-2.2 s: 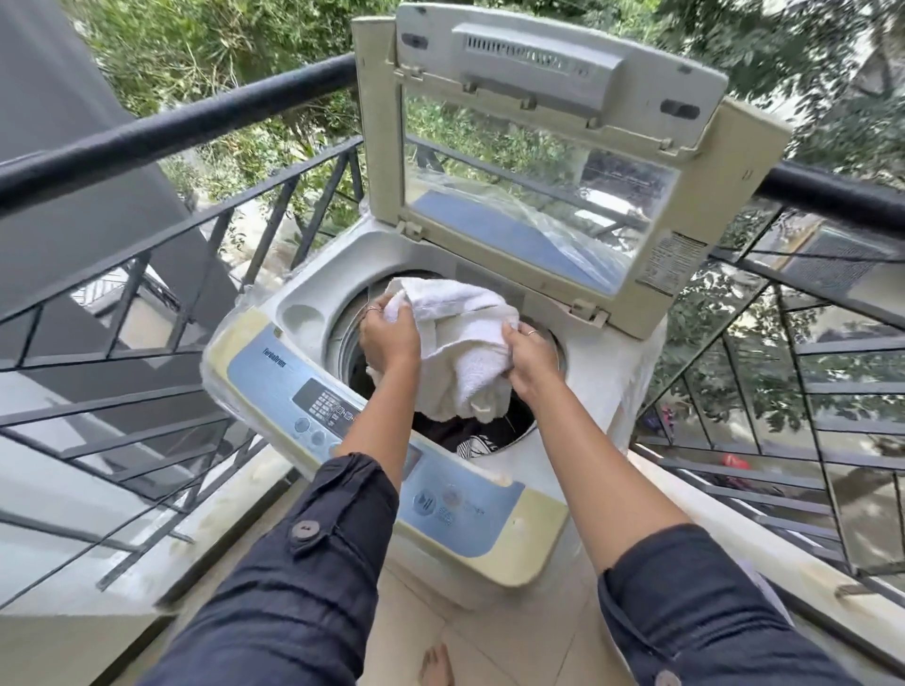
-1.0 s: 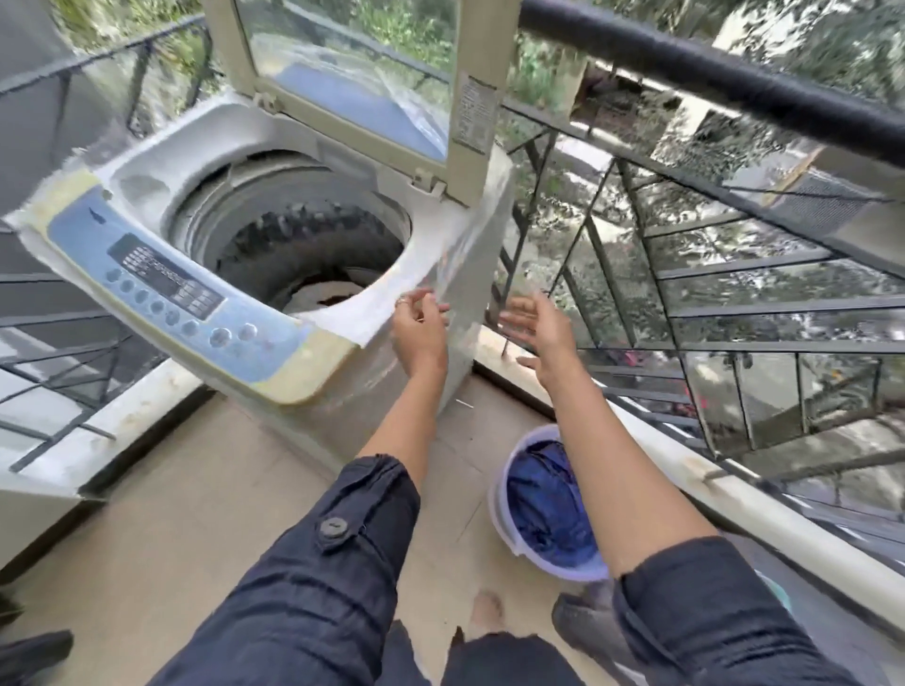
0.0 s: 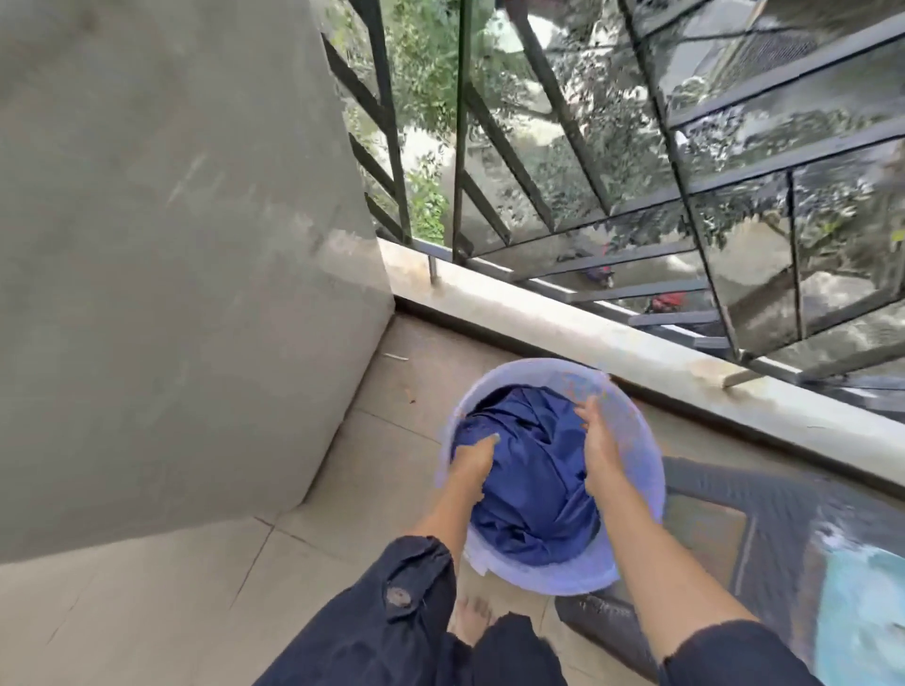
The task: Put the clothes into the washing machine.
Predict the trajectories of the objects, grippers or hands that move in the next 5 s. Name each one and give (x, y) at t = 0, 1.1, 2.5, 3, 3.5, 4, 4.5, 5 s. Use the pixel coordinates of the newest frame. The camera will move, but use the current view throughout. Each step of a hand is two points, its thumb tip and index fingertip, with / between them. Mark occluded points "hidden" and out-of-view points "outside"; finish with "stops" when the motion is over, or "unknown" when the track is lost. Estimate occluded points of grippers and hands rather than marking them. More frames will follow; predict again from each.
navy blue garment: (530, 474) (544, 468) outside hidden hidden outside outside outside
left hand: (502, 432)/(471, 449) (518, 420)/(505, 438) unknown
right hand: (585, 396)/(571, 405) (579, 430)/(573, 448) unknown

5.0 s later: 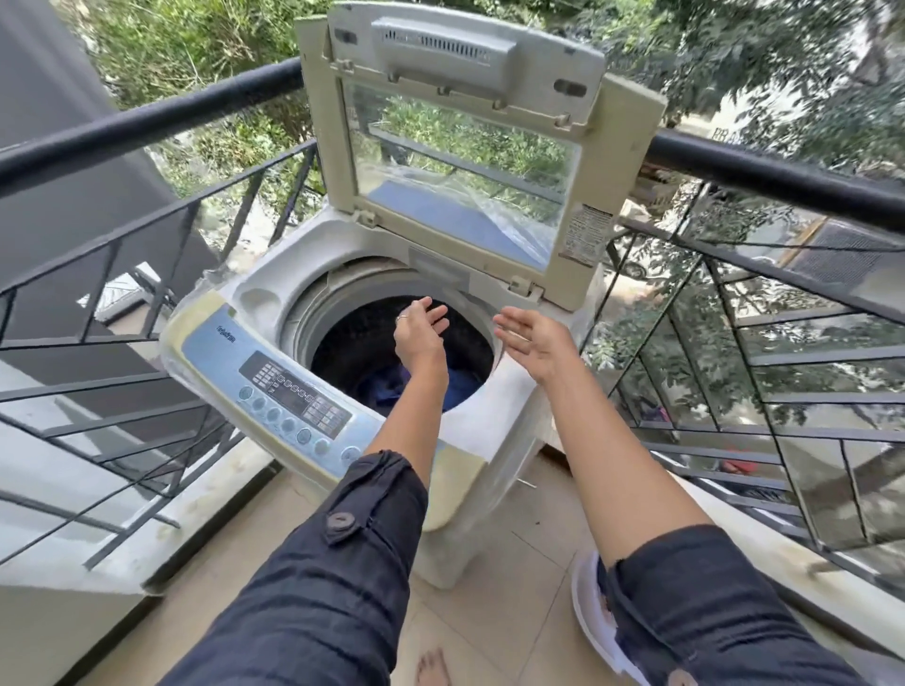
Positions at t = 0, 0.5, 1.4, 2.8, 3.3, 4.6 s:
black garment: (629, 585) (629, 585) (629, 585) (677, 578) (747, 581) (859, 573)
left hand: (415, 307)/(432, 302) (557, 349)/(571, 343) (706, 476)/(709, 478) (674, 526)/(666, 534) (772, 512)/(735, 521) (848, 464)/(833, 493)
right hand: (512, 317)/(494, 311) (662, 359)/(634, 355) (808, 529)/(796, 521) (708, 550)/(702, 554) (797, 531)/(781, 540) outside/(896, 492)

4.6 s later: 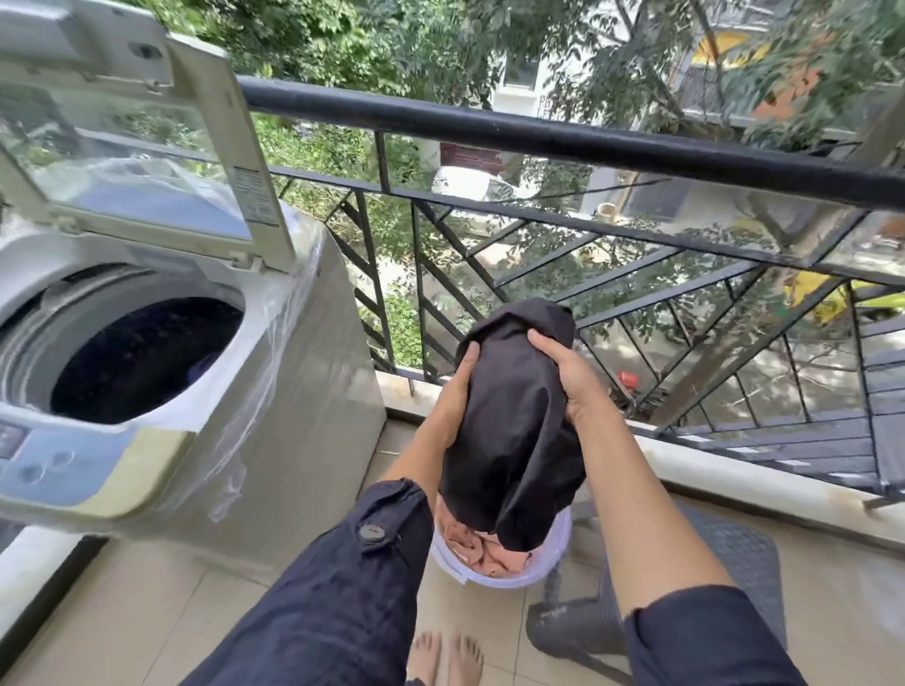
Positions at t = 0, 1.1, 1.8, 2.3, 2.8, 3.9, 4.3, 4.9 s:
black garment: (515, 421) (219, 346) (110, 275) (172, 353) (208, 402) (150, 386) stops
salmon pink garment: (478, 545) (478, 545) (478, 545) (478, 545) (478, 545) (478, 545) (478, 545) (496, 512)
left hand: (484, 339)/(503, 367) (28, 248)/(81, 241) outside (39, 329)/(14, 313) (88, 333)/(98, 323) (319, 329)/(330, 323) (437, 379)/(445, 377) (472, 463)/(470, 466)
right hand: (523, 333)/(509, 349) (148, 295)/(145, 336) (97, 227)/(62, 229) (95, 298)/(120, 292) (157, 376)/(164, 372) (385, 342)/(382, 336) (495, 398)/(492, 389) (519, 490)/(527, 496)

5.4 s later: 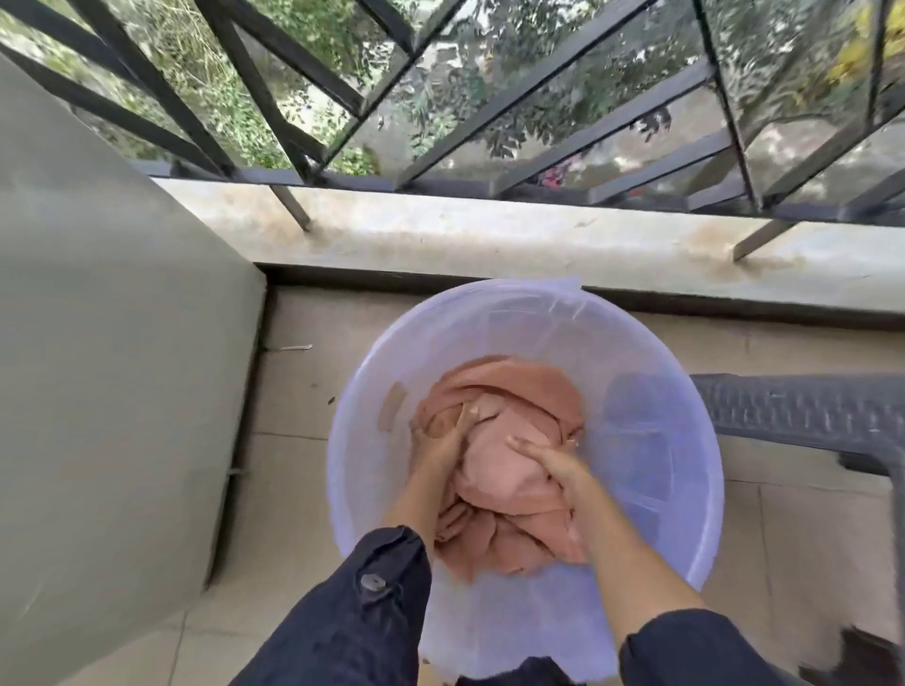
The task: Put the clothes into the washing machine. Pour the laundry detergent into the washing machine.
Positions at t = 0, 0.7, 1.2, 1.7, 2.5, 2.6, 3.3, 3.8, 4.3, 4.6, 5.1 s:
salmon pink garment: (502, 464) (519, 466) (655, 481) hidden hidden hidden hidden hidden hidden hidden hidden
left hand: (481, 397)/(417, 418) (479, 387)/(459, 381) unknown
right hand: (507, 443)/(544, 443) (519, 431)/(533, 437) (818, 308)/(764, 341) unknown

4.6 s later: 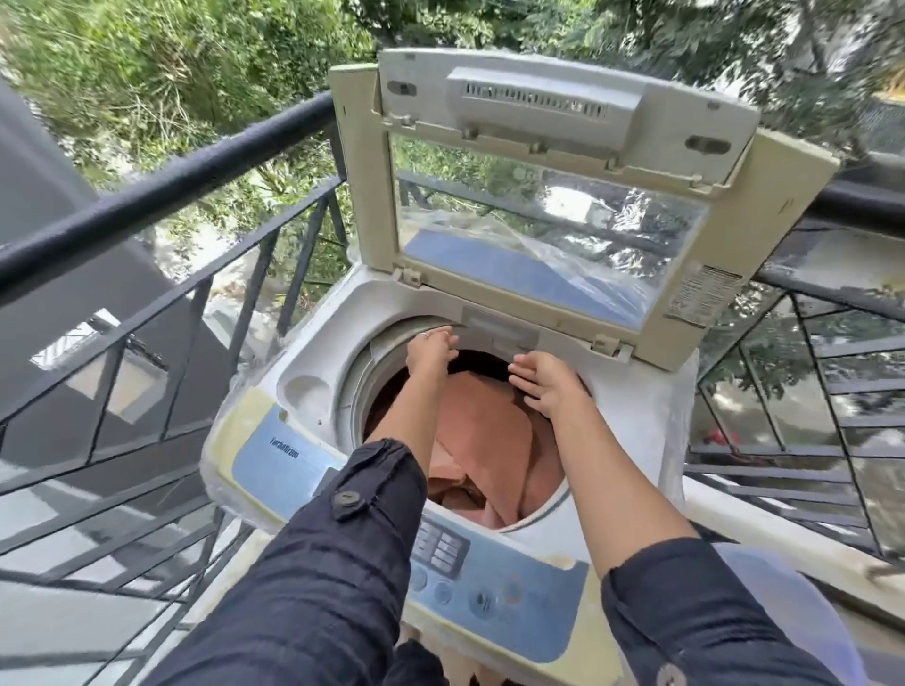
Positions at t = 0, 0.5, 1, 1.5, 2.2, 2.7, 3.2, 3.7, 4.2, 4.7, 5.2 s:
left hand: (443, 335)/(455, 325) (460, 322)/(464, 331) (465, 317)/(482, 332) (475, 320)/(483, 338) (467, 338)/(479, 357) (462, 338)/(472, 351) (459, 345)/(468, 353) (471, 366)/(482, 367) (560, 368)/(566, 377) (740, 479)/(753, 488) outside
right hand: (520, 361)/(505, 357) (509, 344)/(507, 350) (519, 331)/(514, 343) (519, 329)/(512, 343) (511, 355)/(508, 361) (510, 355)/(504, 357) (510, 351)/(508, 363) (513, 366)/(510, 369) (587, 403)/(585, 395) (795, 535)/(786, 520) outside

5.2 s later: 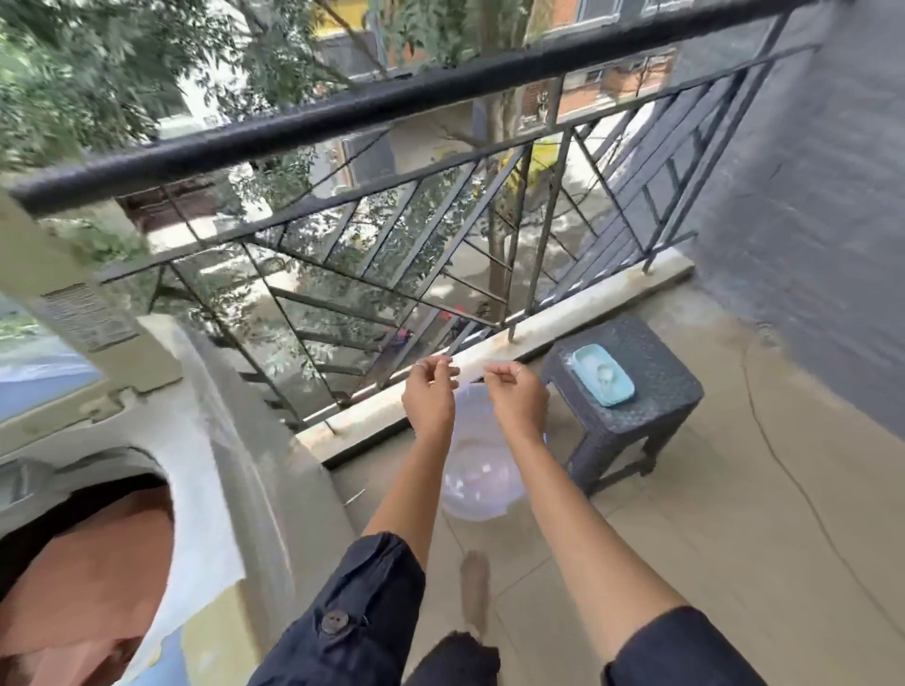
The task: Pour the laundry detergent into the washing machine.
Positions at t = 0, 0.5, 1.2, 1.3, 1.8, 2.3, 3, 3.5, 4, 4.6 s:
turquoise detergent tray with scoop: (601, 375) (601, 375) (602, 379) (602, 382) (601, 376) (599, 341) (561, 302) (481, 336) (326, 390) (73, 473)
left hand: (441, 364)/(451, 364) (560, 306)/(558, 314) (584, 338)/(576, 337) (584, 342)/(576, 341) (583, 342)/(583, 351) (566, 297)/(563, 309) (508, 263)/(509, 285) (409, 317)/(416, 334) (213, 406)/(240, 418) outside
right hand: (492, 375)/(486, 370) (608, 333)/(606, 331) (621, 385)/(636, 392) (620, 388)/(634, 398) (626, 390)/(628, 390) (635, 349)/(639, 352) (615, 297)/(610, 299) (544, 324)/(545, 314) (381, 367)/(382, 353) (104, 448)/(117, 425)

